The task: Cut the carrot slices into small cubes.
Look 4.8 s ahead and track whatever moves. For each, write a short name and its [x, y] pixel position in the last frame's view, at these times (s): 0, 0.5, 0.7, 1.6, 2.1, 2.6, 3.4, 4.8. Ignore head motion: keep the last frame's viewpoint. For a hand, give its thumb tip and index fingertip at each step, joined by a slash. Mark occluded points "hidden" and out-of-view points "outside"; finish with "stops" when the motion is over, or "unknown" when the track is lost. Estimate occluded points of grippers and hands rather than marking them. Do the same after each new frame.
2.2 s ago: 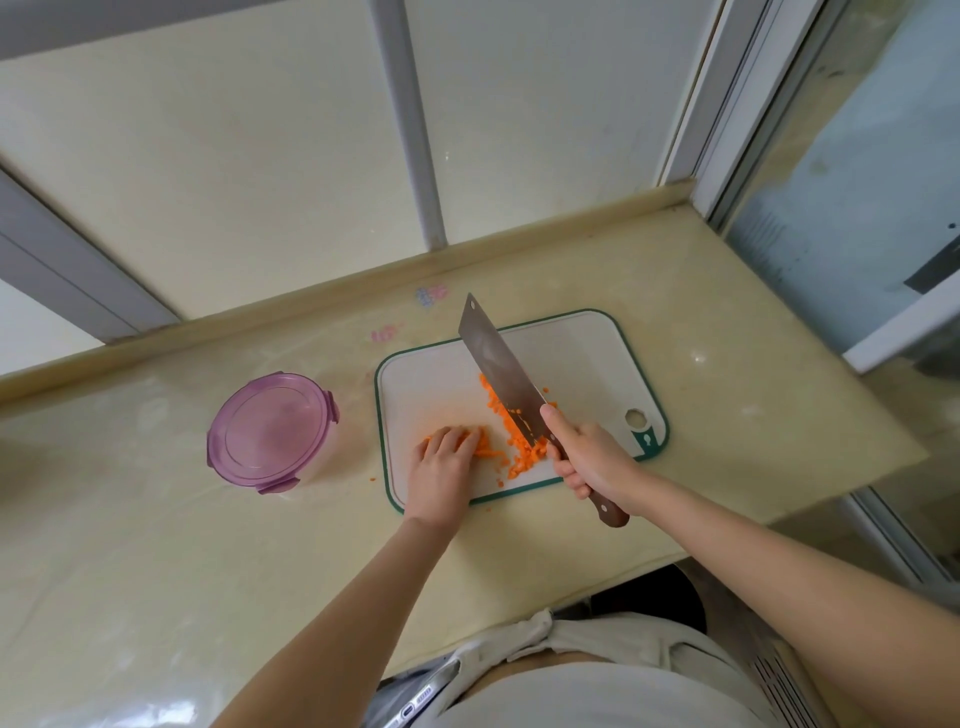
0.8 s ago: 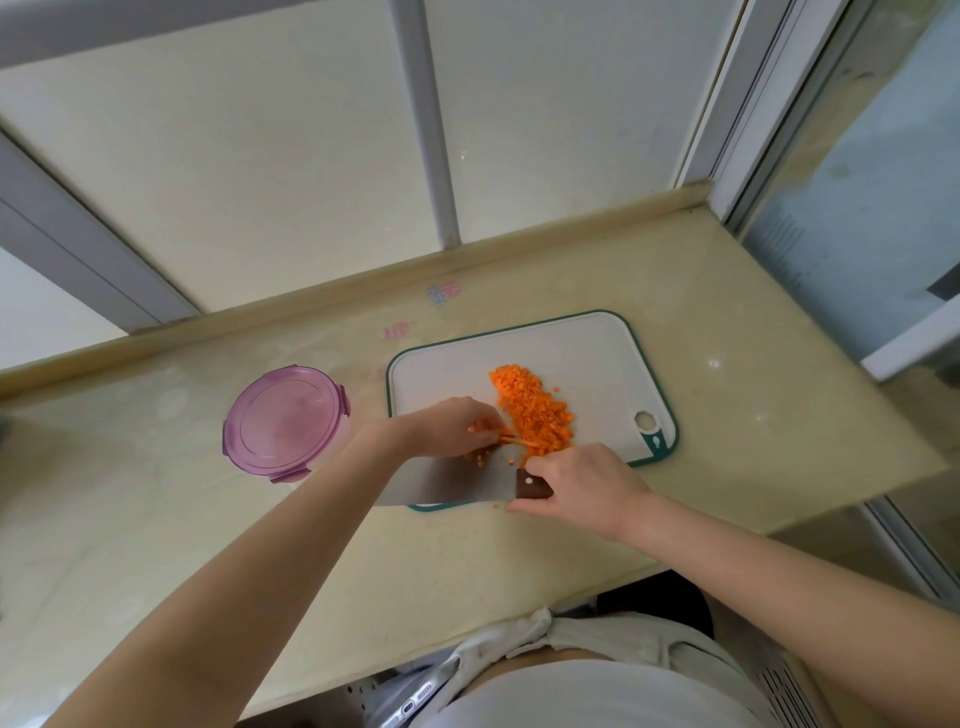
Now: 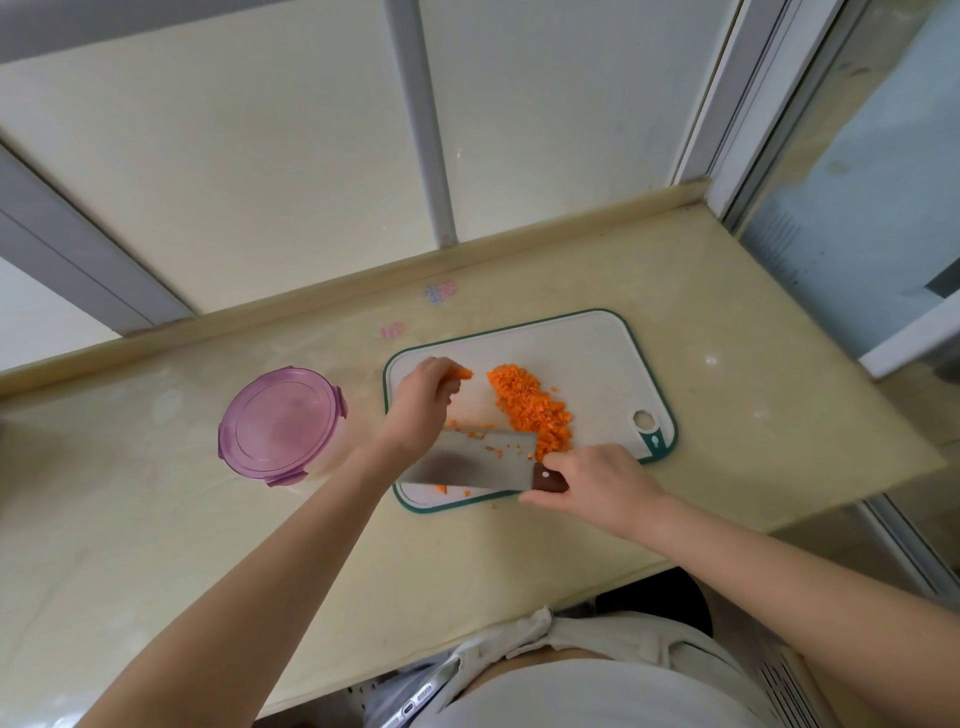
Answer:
cleaver with wooden handle: [499, 464] [527, 394] [525, 394] [527, 396] [526, 394] [518, 402] [522, 404] [497, 427]
bunch of carrot strips: [456, 377] [475, 437] [444, 450] [448, 450] [486, 442] [470, 450] [484, 445] [477, 446]
left hand: [441, 378]/[463, 375] [465, 434]/[474, 430] [508, 440]/[505, 434] [529, 455]/[526, 433] [498, 428]/[490, 416] [473, 477]/[471, 407] [496, 458]/[488, 407] [477, 439]/[449, 406]
right hand: [515, 489]/[560, 480] [533, 413]/[558, 455] [533, 413]/[558, 459] [534, 415]/[557, 459] [534, 415]/[554, 457] [530, 422]/[550, 466] [531, 423]/[550, 466] [502, 446]/[513, 497]

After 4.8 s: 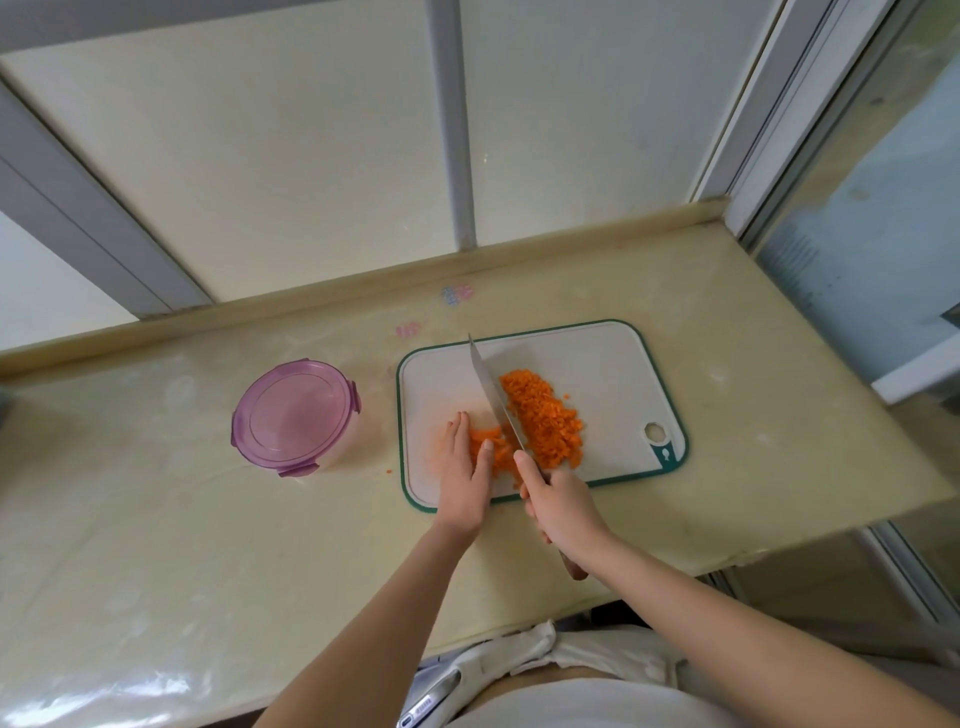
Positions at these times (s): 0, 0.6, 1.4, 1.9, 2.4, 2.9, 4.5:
left hand: [489, 442]/[462, 408] [488, 459]/[481, 413] [485, 460]/[478, 414] [500, 459]/[475, 407] [491, 456]/[471, 411] [489, 457]/[471, 413] [483, 454]/[466, 409]
right hand: [515, 450]/[524, 501] [532, 440]/[544, 495] [517, 455]/[539, 511] [526, 438]/[537, 497] [521, 460]/[544, 521] [506, 455]/[527, 502] [505, 455]/[528, 500]

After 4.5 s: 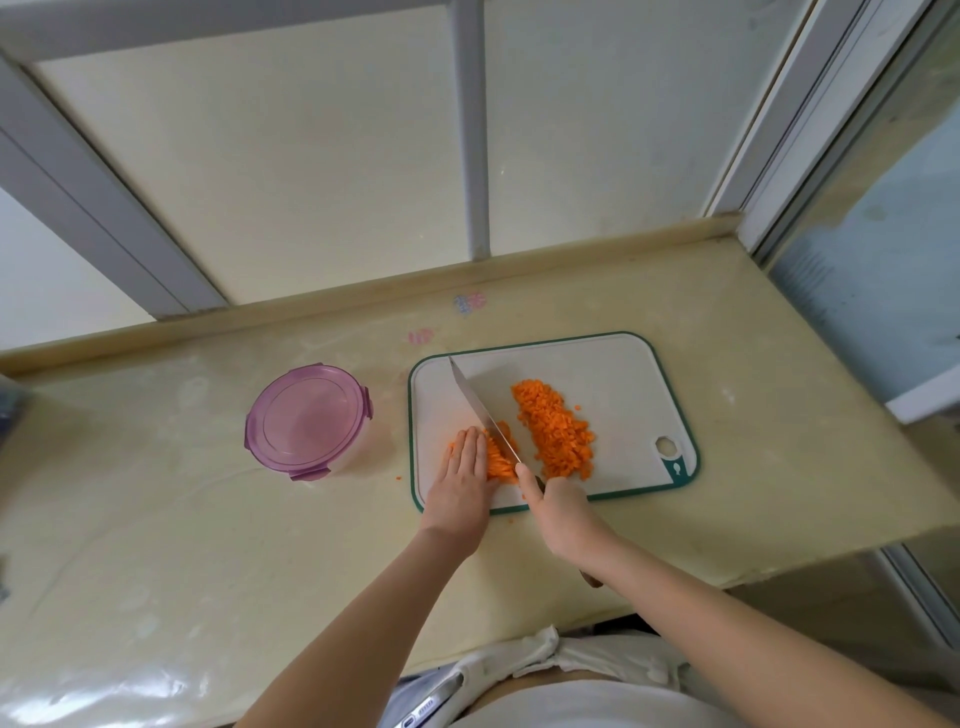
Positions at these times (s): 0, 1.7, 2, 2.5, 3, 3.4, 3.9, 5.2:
left hand: [494, 463]/[477, 418] [491, 465]/[475, 421] [495, 465]/[476, 420] [492, 459]/[477, 416] [481, 472]/[473, 426] [476, 476]/[476, 426] [482, 474]/[474, 427] [489, 472]/[467, 424]
right hand: [517, 465]/[539, 511] [514, 460]/[535, 512] [524, 447]/[540, 504] [533, 448]/[548, 506] [521, 469]/[545, 527] [514, 471]/[538, 523] [522, 454]/[538, 514] [519, 446]/[533, 505]

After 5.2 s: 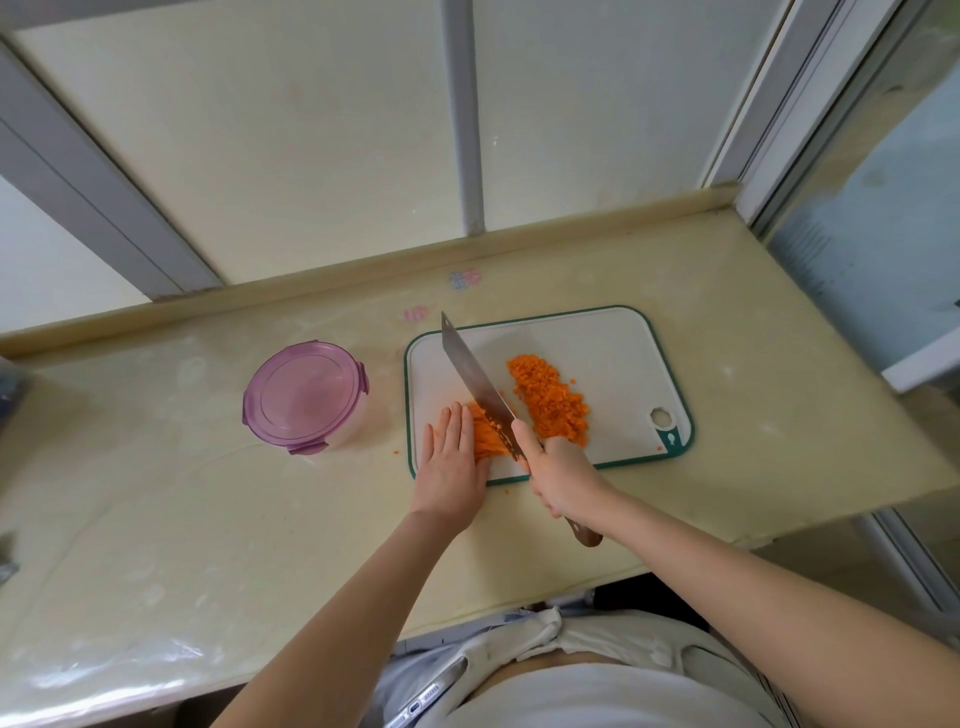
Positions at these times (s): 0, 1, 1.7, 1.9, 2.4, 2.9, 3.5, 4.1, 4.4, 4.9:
right hand: [513, 416]/[527, 474] [493, 435]/[515, 490] [509, 426]/[525, 481] [504, 433]/[521, 490] [494, 433]/[521, 488] [508, 419]/[526, 472] [511, 405]/[520, 463] [502, 423]/[526, 473] [498, 425]/[521, 484] [504, 410]/[527, 460]

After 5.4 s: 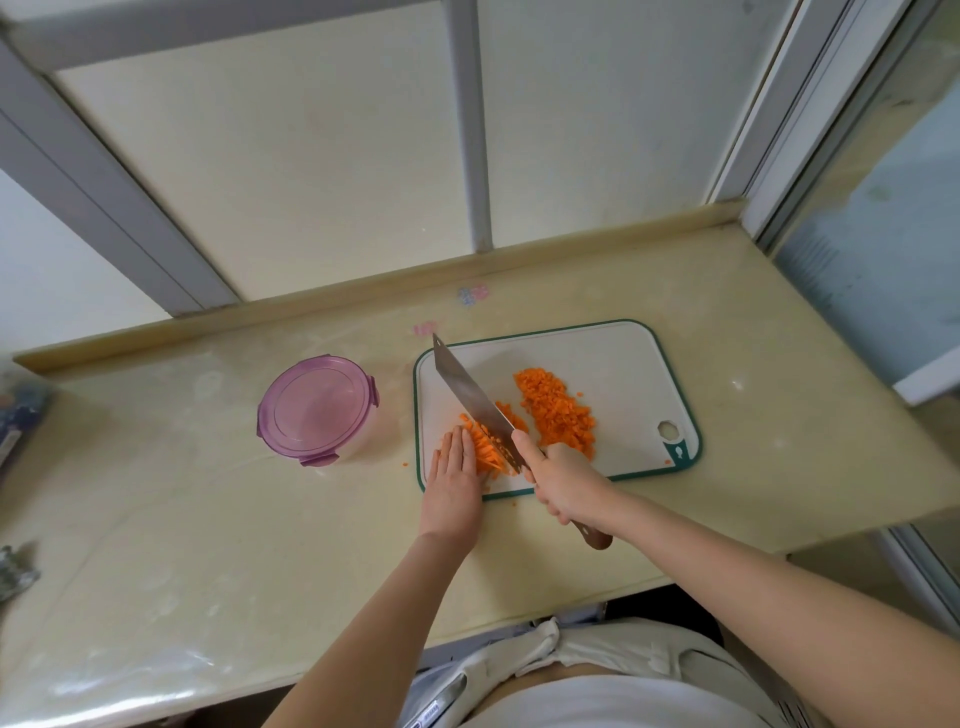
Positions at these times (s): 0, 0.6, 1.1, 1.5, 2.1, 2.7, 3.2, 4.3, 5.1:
cleaver with wooden handle: [497, 422] [487, 431] [486, 426] [502, 416] [505, 434] [502, 429] [503, 428] [486, 439] [480, 431]
left hand: [483, 457]/[460, 417] [479, 460]/[460, 418] [483, 460]/[461, 418] [485, 468]/[476, 433] [488, 454]/[469, 450] [490, 455]/[469, 449] [501, 464]/[462, 412] [480, 455]/[458, 429] [478, 457]/[457, 427]
right hand: [513, 428]/[533, 479] [500, 440]/[527, 493] [501, 434]/[525, 486] [519, 423]/[537, 470] [518, 440]/[539, 491] [516, 439]/[546, 490] [518, 436]/[543, 490] [498, 445]/[523, 497] [501, 438]/[524, 487]

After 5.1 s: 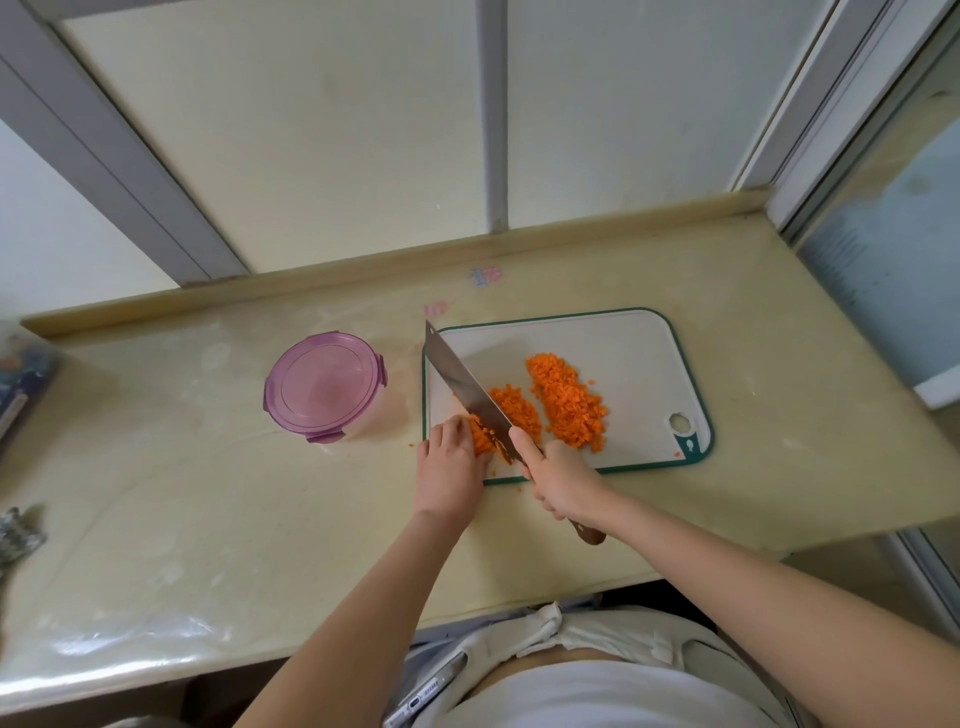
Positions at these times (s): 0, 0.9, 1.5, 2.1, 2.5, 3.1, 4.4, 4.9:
left hand: [486, 442]/[465, 410] [489, 460]/[466, 430] [483, 442]/[462, 400] [470, 442]/[470, 443] [467, 442]/[467, 446] [481, 451]/[462, 434] [471, 441]/[462, 429] [458, 444]/[456, 439]
right hand: [511, 424]/[533, 474] [500, 433]/[529, 482] [521, 416]/[543, 464] [500, 433]/[529, 485] [492, 440]/[526, 485] [511, 418]/[535, 466] [492, 435]/[520, 478] [507, 415]/[534, 463]

